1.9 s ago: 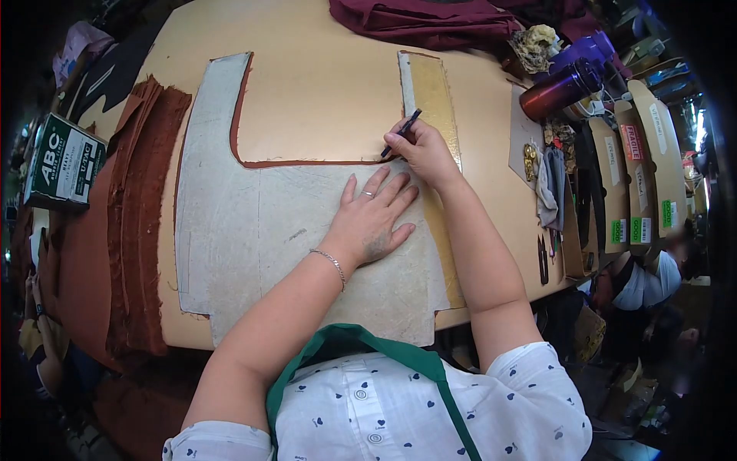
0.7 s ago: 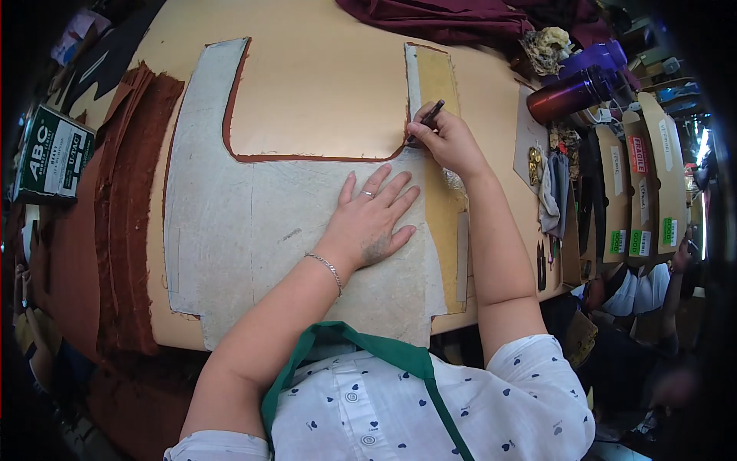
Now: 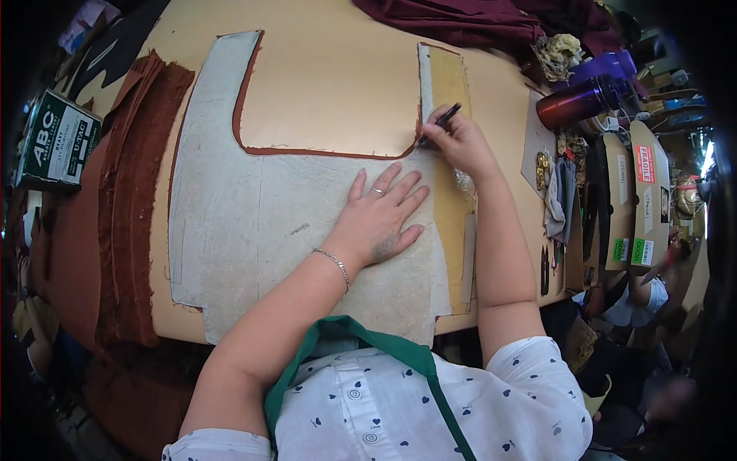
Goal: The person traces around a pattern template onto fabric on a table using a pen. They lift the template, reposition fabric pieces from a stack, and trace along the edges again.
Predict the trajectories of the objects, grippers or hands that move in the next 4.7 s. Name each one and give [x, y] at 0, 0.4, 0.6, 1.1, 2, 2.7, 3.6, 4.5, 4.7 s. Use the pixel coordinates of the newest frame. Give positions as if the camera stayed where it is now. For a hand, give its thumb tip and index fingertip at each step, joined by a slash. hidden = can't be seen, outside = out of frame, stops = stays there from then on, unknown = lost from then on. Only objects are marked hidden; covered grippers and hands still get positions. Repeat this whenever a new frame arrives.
dark pen: [440, 123] [454, 78] [487, 141] [491, 297] [527, 172] [444, 29] [446, 30] [506, 210] [486, 239]
grey and yellow pattern template: hidden [315, 217] [318, 219] [319, 230] [323, 253] [329, 202] hidden [323, 228] [322, 226]
right hand: [425, 124]/[428, 125] [442, 76]/[443, 79] [475, 136]/[474, 141] [482, 298]/[486, 289] [524, 165]/[508, 166] [432, 26]/[433, 30] [437, 28]/[442, 29] [498, 216]/[499, 211] [470, 249]/[475, 238]

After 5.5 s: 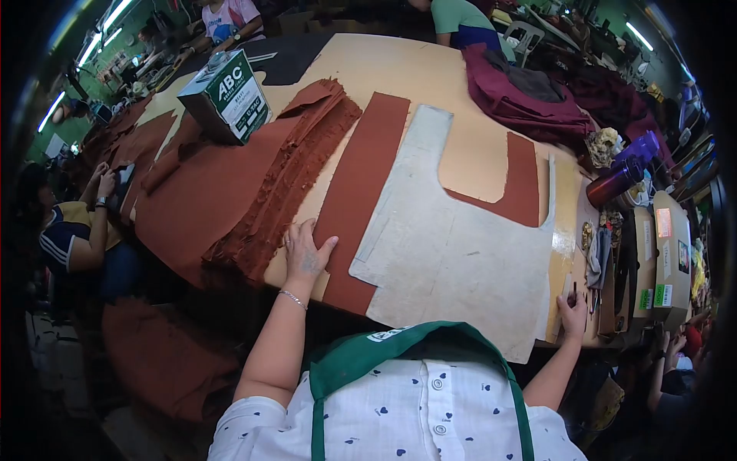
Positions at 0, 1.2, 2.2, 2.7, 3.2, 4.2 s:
dark pen: [573, 294] [531, 246] [532, 249] [533, 249] [533, 249] [516, 231]
grey and yellow pattern template: [466, 256] [443, 241] [445, 254] [437, 255] [427, 251] [364, 268]
rust-brown fabric panel: [357, 196] [98, 345] [138, 340] stops
rust-brown fabric panel: [207, 190] [207, 190] [207, 199] [221, 184] [222, 184] [237, 193]
left hand: [334, 242]/[311, 217] [64, 395]/[60, 392] [228, 241]/[221, 237] [209, 218]/[201, 226] [208, 217]/[203, 216] [191, 197]/[186, 196]
right hand: [559, 300]/[567, 295] [522, 245]/[531, 245] [524, 248]/[533, 252] [524, 249]/[533, 254] [524, 248]/[534, 252] [505, 231]/[515, 230]

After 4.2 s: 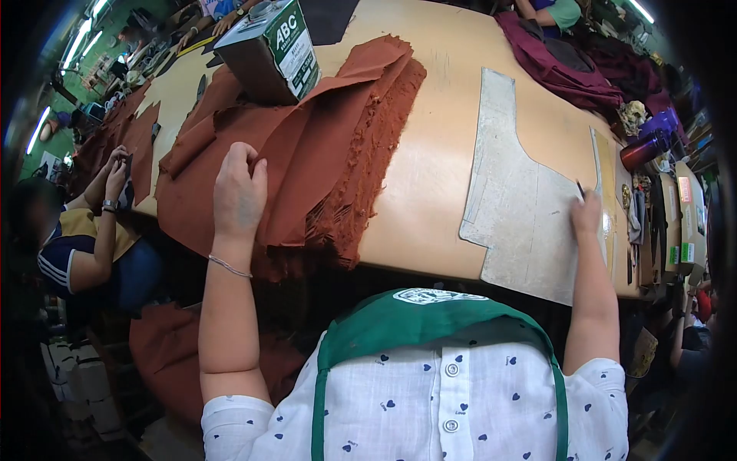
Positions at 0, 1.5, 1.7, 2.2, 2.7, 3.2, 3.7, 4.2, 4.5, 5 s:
dark pen: [582, 191] hidden [629, 235] [618, 233] [622, 229] [626, 224] [630, 220] [622, 251] [617, 257] [635, 233]
grey and yellow pattern template: [539, 213] [539, 213] [539, 213] [539, 213] [539, 213] [539, 213] [539, 213] [539, 213] [649, 207] [656, 207]
rust-brown fabric panel: [294, 161] [492, 169] [516, 191] [532, 192] [557, 206] [604, 68] [555, 150] [545, 207] [545, 210] [550, 212]
right hand: [573, 191]/[580, 190] [616, 198]/[607, 189] [622, 225]/[611, 220] [605, 234]/[603, 224] [620, 258]/[615, 245] [684, 127]/[680, 121] [629, 200]/[625, 196] [607, 251]/[607, 246] [610, 257]/[617, 259] [625, 233]/[623, 228]

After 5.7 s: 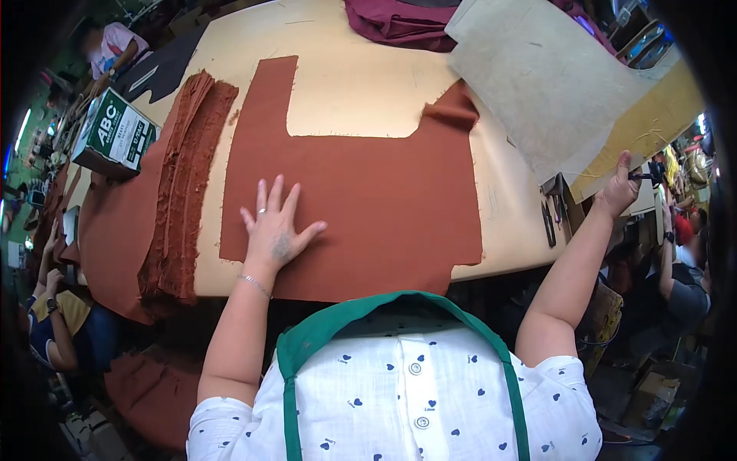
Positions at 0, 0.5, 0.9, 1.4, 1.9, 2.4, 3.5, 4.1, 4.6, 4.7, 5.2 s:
dark pen: [640, 176] [668, 263] [646, 294] [652, 317] [655, 314] [620, 299] [615, 293] [496, 195] [475, 166] stops
grey and yellow pattern template: [564, 98] [587, 134] [578, 140] [589, 163] [562, 163] [513, 155] [491, 164] [349, 193] [354, 184] stops
rust-brown fabric panel: [355, 207] [338, 188] [348, 188] [364, 188] [352, 201] [346, 283] stops
left hand: [323, 225]/[298, 184] [451, 101]/[443, 93] unknown
right hand: [626, 153]/[631, 150] [657, 237]/[659, 234] [641, 271]/[649, 264] [649, 298]/[656, 290] [654, 304]/[650, 288] [619, 290]/[612, 270] [608, 284]/[600, 260] [477, 195]/[480, 195] [464, 168]/[478, 160] [465, 166]/[478, 156] [461, 181]/[478, 154]

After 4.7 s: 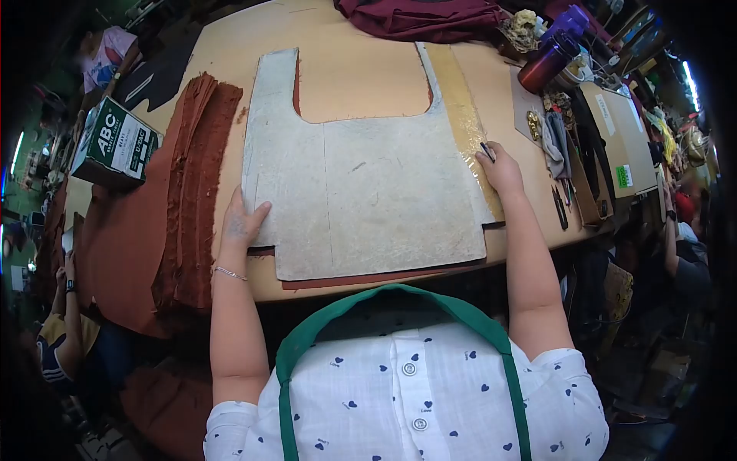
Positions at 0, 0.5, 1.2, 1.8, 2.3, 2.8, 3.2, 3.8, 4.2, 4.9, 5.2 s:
dark pen: [487, 152] [486, 156] [505, 173] [507, 250] [509, 186] [507, 182] [506, 183] [503, 190] stops
grey and yellow pattern template: [368, 176] [372, 181] [373, 180] [382, 185] [377, 176] [380, 177] [379, 178] [377, 178] [377, 179] [367, 175] [368, 178]
rust-brown fabric panel: [368, 279] [368, 279] [368, 279] [398, 272] [391, 268] stops
left hand: [267, 205]/[246, 184] [268, 209]/[245, 181] [271, 237]/[240, 202] [319, 283]/[324, 266] [262, 223]/[255, 213] [260, 197]/[248, 190] [271, 210]/[255, 186] [272, 209]/[246, 184] stops
right hand: [478, 155]/[489, 145] [476, 169]/[489, 142] [488, 181]/[506, 178] [487, 252]/[489, 254] [496, 193]/[508, 194] [490, 193]/[504, 191] [490, 195]/[503, 190] [490, 200]/[503, 189] stops

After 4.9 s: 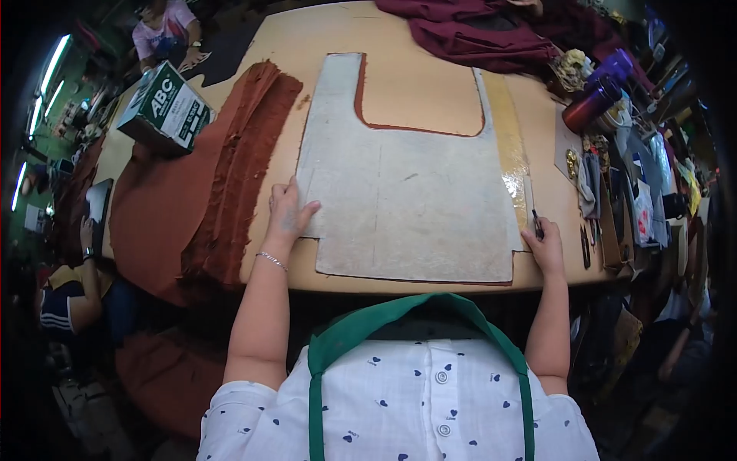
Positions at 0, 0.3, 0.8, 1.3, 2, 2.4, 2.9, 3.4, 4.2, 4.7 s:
dark pen: [537, 225] [537, 224] [541, 247] [536, 253] [541, 219] [536, 213] [539, 205] [540, 191] stops
grey and yellow pattern template: [415, 187] [415, 189] [422, 193] [419, 192] [416, 186] [411, 183] [419, 186] [422, 167] [423, 170] [420, 174]
rust-brown fabric panel: [415, 130] [415, 130] [415, 130] [430, 275] [411, 276] [408, 274] [412, 274] [416, 252] stops
left hand: [316, 206]/[293, 176] [317, 204]/[292, 175] [343, 248]/[347, 226] [347, 269]/[351, 239] [301, 204]/[286, 186] [304, 199]/[286, 189] [308, 194]/[292, 187] [314, 184]/[301, 170] [316, 172]/[304, 156] [312, 176]/[299, 157]
right hand: [524, 234]/[536, 221] [524, 233]/[536, 220] [529, 259]/[538, 242] [519, 263]/[531, 248] [523, 225]/[540, 225] [518, 224]/[535, 224] [518, 218]/[534, 217] [519, 202]/[537, 196] [529, 200]/[536, 199] [526, 204]/[534, 200]

